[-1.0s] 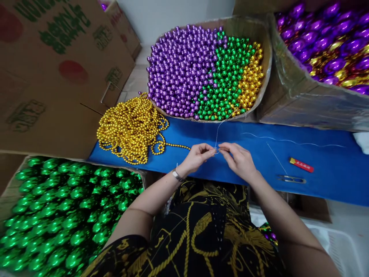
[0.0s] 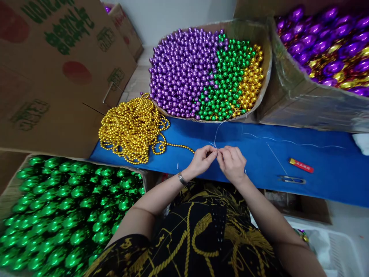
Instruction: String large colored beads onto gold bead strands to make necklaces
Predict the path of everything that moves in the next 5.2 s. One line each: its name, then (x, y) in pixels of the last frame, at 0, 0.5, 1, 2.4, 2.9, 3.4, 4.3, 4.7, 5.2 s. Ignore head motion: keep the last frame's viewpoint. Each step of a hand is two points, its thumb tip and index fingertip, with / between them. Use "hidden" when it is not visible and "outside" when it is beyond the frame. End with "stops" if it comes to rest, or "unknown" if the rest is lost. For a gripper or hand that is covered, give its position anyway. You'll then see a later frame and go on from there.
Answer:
short gold bead strand: hidden hidden (223, 146) (211, 169) (212, 171) (213, 171) (213, 170) (214, 171) (225, 152)
left hand: (219, 152)/(217, 154) (210, 154)/(210, 146) (203, 151)/(203, 148) (176, 167)/(176, 165) (176, 168)/(177, 166) (177, 167)/(176, 165) (176, 166)/(177, 165) (176, 166)/(176, 166) (189, 155)/(190, 156)
right hand: (219, 151)/(218, 152) (266, 140)/(264, 144) (315, 136)/(319, 141) (248, 172)/(248, 175) (247, 174)/(253, 179) (248, 174)/(252, 180) (247, 176)/(253, 179) (247, 175)/(252, 179) (256, 150)/(258, 149)

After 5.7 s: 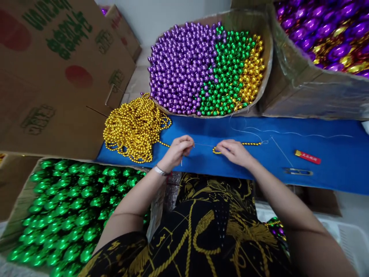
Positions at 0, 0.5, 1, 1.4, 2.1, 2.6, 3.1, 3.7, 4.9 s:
short gold bead strand: (238, 145) (265, 143) (270, 143) (270, 143) stops
metal thread snips: (298, 172) (298, 172) (298, 172) (298, 172) (298, 172) (298, 172) (316, 176) (260, 152) (299, 136)
left hand: (195, 145)/(192, 147) (140, 128)/(138, 133) (211, 146)/(209, 150) (172, 140)/(172, 142) (158, 134)/(152, 135) (164, 135)/(160, 138) (217, 157)/(215, 153) (233, 156)/(230, 155) (219, 155)/(224, 152)
right hand: (217, 148)/(216, 151) (290, 132)/(291, 137) (209, 151)/(205, 145) (258, 147)/(255, 146) (333, 167)/(326, 172) (317, 175)/(311, 168) (331, 193)/(317, 178) (255, 157)/(252, 148) (290, 140)/(286, 140)

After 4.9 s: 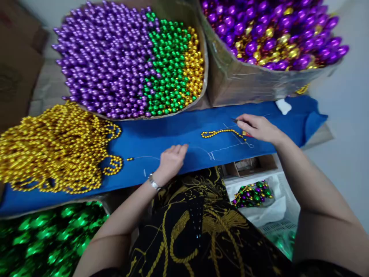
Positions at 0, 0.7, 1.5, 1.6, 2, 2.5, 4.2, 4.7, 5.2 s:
short gold bead strand: (223, 132) (215, 134) (207, 131) (206, 131) (206, 133) (208, 133) (220, 134) stops
metal thread snips: (238, 121) (263, 142) (325, 155) (310, 154) (307, 157) (274, 154) hidden hidden hidden
left hand: (182, 153)/(187, 148) (245, 138)/(247, 138) (230, 128)/(226, 133) (233, 133)/(230, 137) (237, 133)/(233, 136) (240, 130)/(235, 135) (228, 138)/(222, 141) stops
right hand: (235, 125)/(233, 125) (250, 141)/(251, 144) (305, 155)/(299, 158) (297, 153)/(292, 157) (298, 154)/(297, 156) (270, 155)/(273, 151) unknown

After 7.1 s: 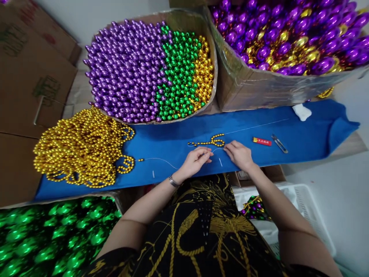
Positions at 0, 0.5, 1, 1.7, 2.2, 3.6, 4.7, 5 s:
metal thread snips: (280, 144) (279, 141) (233, 152) (240, 151) (250, 152) stops
long beading needle: (216, 150) hidden hidden (206, 145) (194, 146) (196, 157) (201, 153) (202, 153)
left hand: (212, 154)/(213, 157) (218, 153)/(217, 155) (216, 152)/(216, 156) (217, 155)/(219, 158) (202, 152)/(206, 151) (198, 152)/(200, 148) (204, 159)/(206, 156) (204, 158)/(206, 156)
right hand: (225, 149)/(225, 149) (273, 141)/(272, 139) (240, 153)/(233, 148) (239, 154)/(237, 149) (205, 153)/(198, 149) (207, 151)/(204, 147) (206, 154)/(204, 154) (205, 154)/(203, 154)

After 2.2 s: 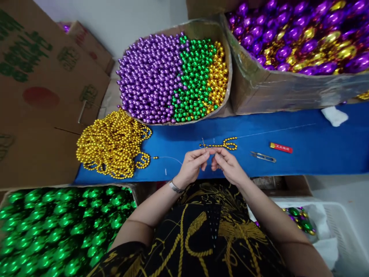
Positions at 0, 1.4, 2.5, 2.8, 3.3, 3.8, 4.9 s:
short gold bead strand: (225, 145) (225, 145) (225, 145) (225, 145) (225, 145) (226, 148) (250, 145)
long beading needle: (204, 148) (205, 158) (211, 154) (211, 154) (212, 151) (212, 135) (207, 162)
left hand: (211, 153)/(215, 153) (207, 153)/(209, 150) (214, 160)/(215, 158) (213, 160)/(215, 158) (209, 160)/(215, 158) (212, 144)/(216, 147) (204, 173)/(209, 168)
right hand: (214, 155)/(208, 151) (216, 154)/(214, 149) (215, 156)/(213, 155) (214, 156)/(213, 156) (214, 153)/(213, 155) (236, 130)/(237, 132) (219, 158)/(213, 158)

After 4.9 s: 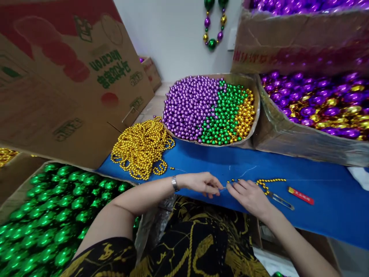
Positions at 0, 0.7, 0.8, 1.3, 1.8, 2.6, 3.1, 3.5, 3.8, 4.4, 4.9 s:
long beading needle: (224, 187) (239, 157) (236, 157) (230, 159) (233, 162) (276, 160) (244, 160) (228, 162) (245, 162) (280, 166) (289, 168)
green bead: hidden hidden hidden (221, 140) (229, 150) (276, 172) (249, 171) (234, 172) (249, 174) (285, 181) (291, 183)
large purple bead: hidden hidden hidden hidden hidden hidden (232, 137) (217, 141) (249, 122) hidden hidden
left hand: (221, 196)/(225, 193) (215, 129)/(216, 130) (218, 130)/(218, 129) (220, 140)/(221, 137) (229, 151)/(227, 143) (288, 96)/(287, 90) (236, 137)/(234, 131) (217, 139)/(219, 136) (255, 128)/(256, 116) outside/(360, 117) (348, 111)/(353, 97)
right hand: (235, 186)/(229, 185) (246, 177)/(241, 171) (245, 177)/(239, 170) (241, 177)/(235, 169) (240, 175)/(236, 168) (277, 181)/(274, 175) (252, 180)/(248, 176) (239, 180)/(235, 176) (252, 183)/(249, 179) (287, 190)/(284, 185) (293, 193)/(288, 189)

